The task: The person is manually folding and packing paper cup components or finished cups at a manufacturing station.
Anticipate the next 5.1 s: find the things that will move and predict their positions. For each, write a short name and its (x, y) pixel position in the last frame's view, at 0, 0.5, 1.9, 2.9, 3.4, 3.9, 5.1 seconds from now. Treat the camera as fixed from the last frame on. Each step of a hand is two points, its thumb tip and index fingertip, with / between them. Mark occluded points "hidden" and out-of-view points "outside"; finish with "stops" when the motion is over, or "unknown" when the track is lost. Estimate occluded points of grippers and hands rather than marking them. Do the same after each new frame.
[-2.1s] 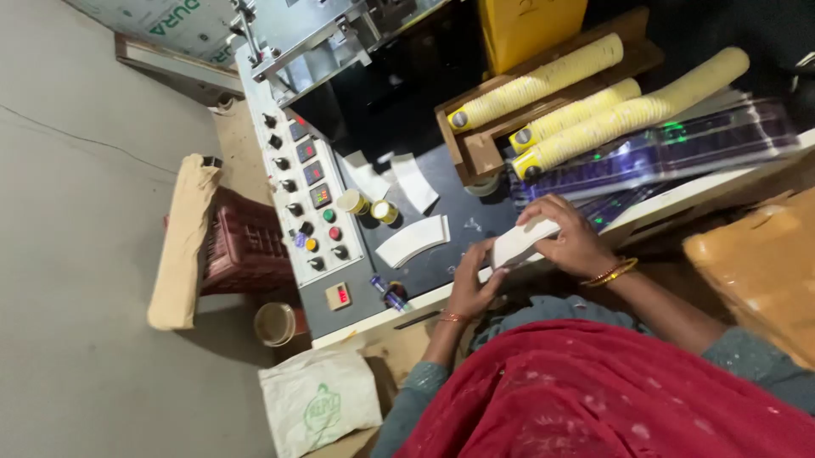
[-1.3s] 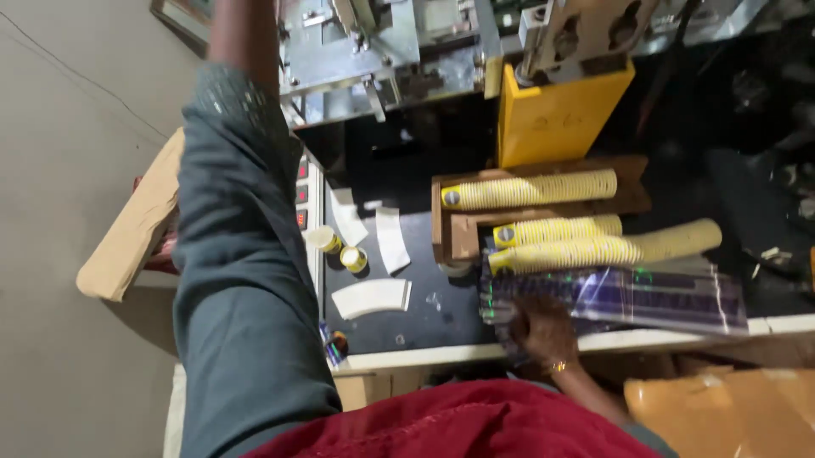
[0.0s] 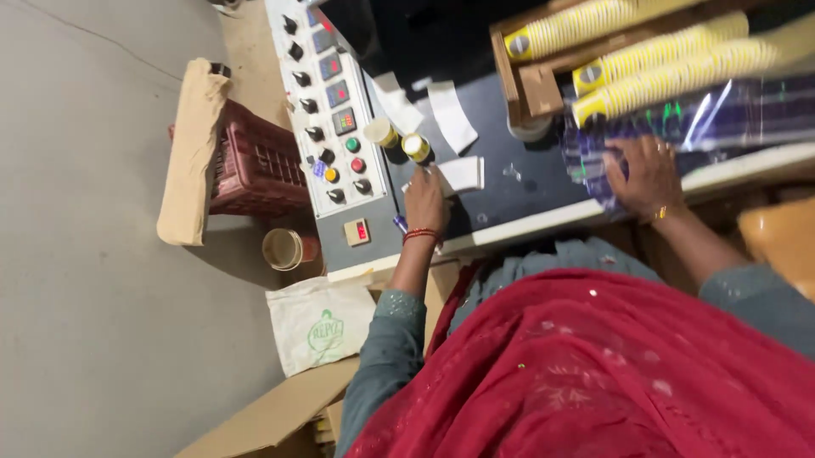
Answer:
stack of curved white cup blanks: (452, 176) (456, 178) (455, 174) (450, 175) (456, 172) (484, 195) (519, 210)
thin bundle of curved white cup blanks: hidden hidden (524, 180) (510, 192) stops
thin bundle of curved white cup blanks: hidden hidden hidden (512, 222) (531, 171) hidden hidden
left hand: (453, 197)/(437, 165) (436, 181)/(431, 172) (435, 186)/(429, 173) (487, 228)/(485, 221) (451, 199)/(428, 168) (474, 228)/(453, 192) (497, 213)/(496, 208)
right hand: (608, 159)/(614, 144) (524, 194)/(520, 181) (538, 201)/(559, 172) (533, 231)/(525, 217) (542, 207)/(564, 179) (505, 219)/(513, 157) (536, 224)/(534, 208)

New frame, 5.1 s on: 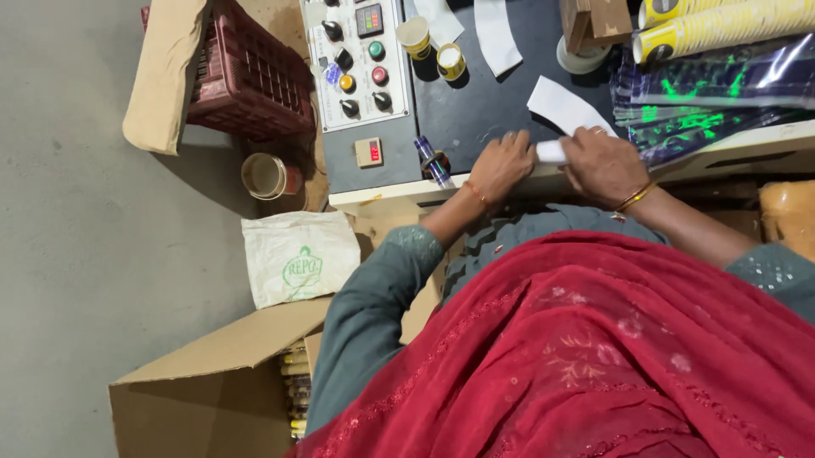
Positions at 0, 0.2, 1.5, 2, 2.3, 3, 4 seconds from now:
stack of curved white cup blanks: (550, 151) (570, 120) (527, 131) (491, 67) (459, 76) (563, 83) hidden
left hand: (524, 155)/(523, 149) (544, 115)/(556, 89) (534, 150)/(522, 120) (496, 66)/(473, 51) (464, 101)/(445, 73) (567, 152)/(592, 103) outside
right hand: (568, 165)/(570, 147) (573, 154)/(590, 113) (539, 141)/(526, 107) (490, 120)/(496, 53) (493, 158)/(484, 117) (566, 119)/(578, 106) outside

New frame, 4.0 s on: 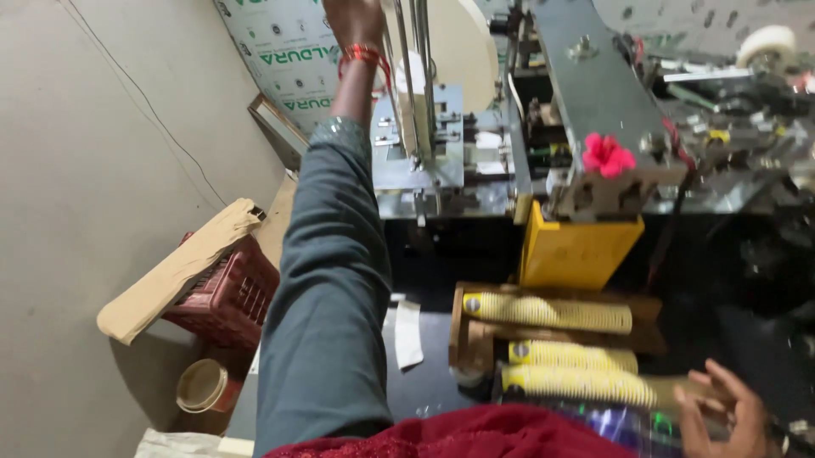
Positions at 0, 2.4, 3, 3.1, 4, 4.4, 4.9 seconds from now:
long stack of yellow paper cups: hidden hidden (557, 308) (536, 303) hidden hidden hidden
yellow paper cup: (368, 301) (368, 301) (368, 301) (368, 301) (368, 301) (347, 311) (280, 315)
left hand: outside/(361, 6) (436, 307)/(428, 294) (373, 379)/(371, 369) (346, 398)/(344, 389) outside outside outside

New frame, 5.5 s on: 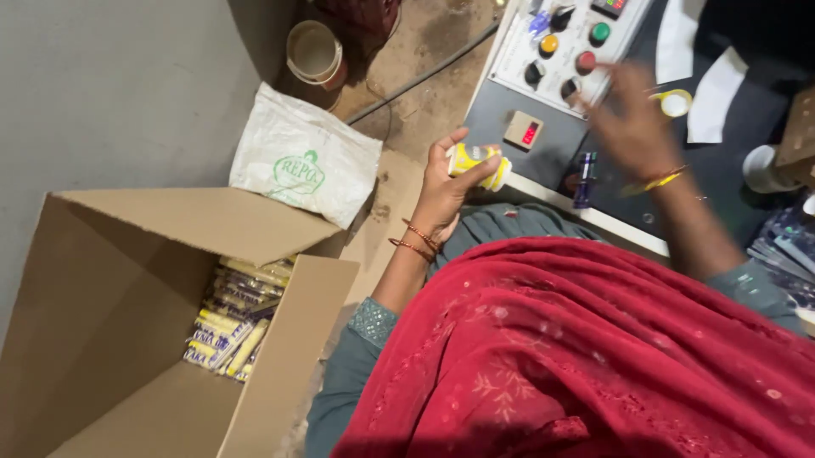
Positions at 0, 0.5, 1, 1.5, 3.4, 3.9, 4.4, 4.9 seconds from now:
short stack of yellow paper cups: (479, 165) (479, 140) (475, 165) (614, 78) hidden (568, 40) hidden hidden
yellow paper cup: (671, 103) (562, 82) (470, 158) hidden hidden hidden hidden hidden
left hand: (491, 163)/(470, 133) (492, 141)/(471, 108) (496, 188)/(452, 111) (424, 171)/(402, 139) (265, 129)/(260, 129) (290, 63)/(288, 62) (279, 5)/(278, 7) outside
right hand: (571, 114)/(592, 75) (553, 104)/(555, 64) (480, 172)/(465, 128) (606, 81)/(624, 44) unknown

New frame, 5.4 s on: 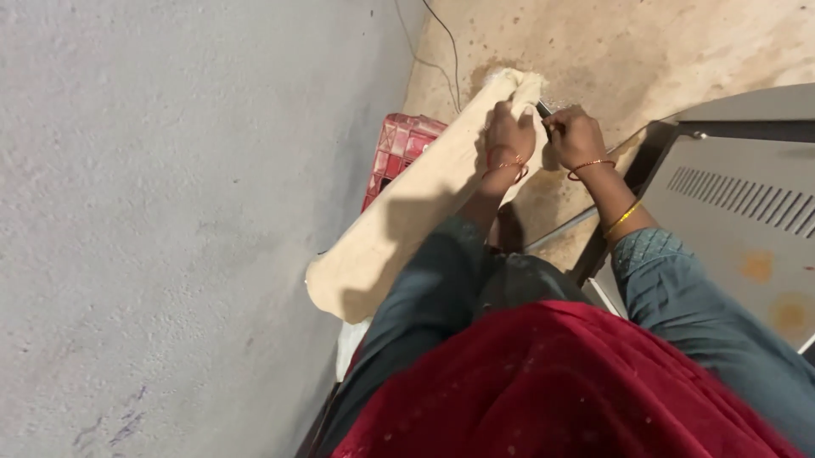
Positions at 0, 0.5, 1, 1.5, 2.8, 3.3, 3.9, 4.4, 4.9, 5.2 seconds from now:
beige cloth cover: (420, 197) (422, 219) (425, 225) (423, 223) (457, 202) outside stops
thick stack of white cup blanks: hidden (502, 136) (504, 141) (500, 130) (555, 91) (485, 335) (460, 362) outside outside outside
left hand: (524, 125)/(507, 116) (426, 257)/(416, 255) (449, 264)/(435, 259) (379, 294)/(372, 293) (369, 302)/(363, 300) (451, 352)/(427, 301) (451, 377)/(406, 345) outside outside outside
right hand: (552, 128)/(544, 121) (500, 161)/(513, 111) (503, 174)/(508, 103) (500, 168)/(518, 99) (542, 96)/(564, 92) (491, 350)/(460, 273) (503, 383)/(491, 327) outside outside outside

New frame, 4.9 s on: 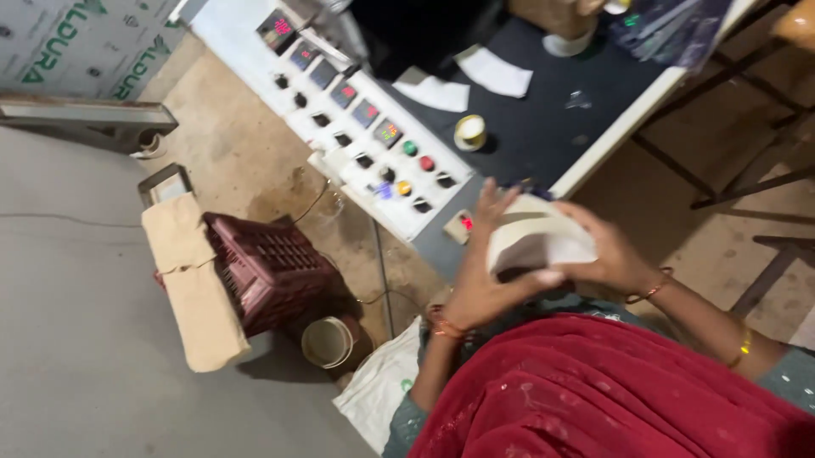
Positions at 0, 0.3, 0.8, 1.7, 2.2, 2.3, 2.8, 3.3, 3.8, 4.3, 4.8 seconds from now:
thick stack of white cup blanks: (540, 239) (690, 187) (652, 166) (581, 119) (564, 116) stops
thin bundle of curved white cup blanks: hidden hidden hidden hidden (617, 157) (618, 157) (651, 112) (631, 89) (656, 78) (656, 78) hidden
thin bundle of curved white cup blanks: hidden hidden hidden hidden hidden hidden hidden hidden (627, 156) (636, 154) (632, 84)
left hand: (549, 286)/(512, 195) (717, 225)/(676, 149) (620, 177)/(596, 168) (557, 136)/(545, 124) (592, 178)/(580, 168) (597, 177)/(586, 169) (587, 143)/(578, 117) (543, 135)/(532, 125) (599, 173)/(593, 166) (613, 173)/(608, 169) (541, 135)/(526, 115)
right hand: (553, 284)/(549, 213) (715, 222)/(709, 173) (682, 167)/(660, 142) (605, 130)/(588, 93) (640, 159)/(615, 137) (635, 152)/(613, 137) (676, 139)/(664, 112) (644, 117)/(651, 80) (659, 165)/(633, 133) (662, 154)/(650, 144) (645, 112)/(659, 74)

